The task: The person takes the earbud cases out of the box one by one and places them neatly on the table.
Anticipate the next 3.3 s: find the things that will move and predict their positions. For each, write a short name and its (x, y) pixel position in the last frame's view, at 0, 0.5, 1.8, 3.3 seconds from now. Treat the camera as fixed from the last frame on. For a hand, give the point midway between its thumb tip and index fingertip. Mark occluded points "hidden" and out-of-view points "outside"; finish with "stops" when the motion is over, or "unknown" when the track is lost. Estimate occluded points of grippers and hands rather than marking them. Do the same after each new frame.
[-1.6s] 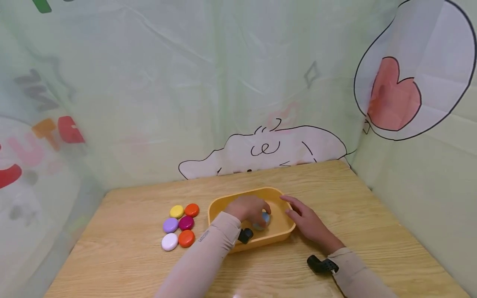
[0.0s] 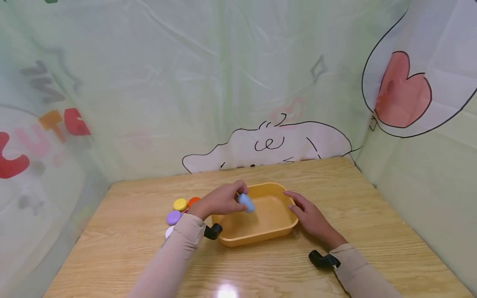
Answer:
light blue earbud case: (247, 203) (228, 196) (189, 191) (189, 194)
left hand: (257, 202) (238, 197) (200, 192) (200, 191)

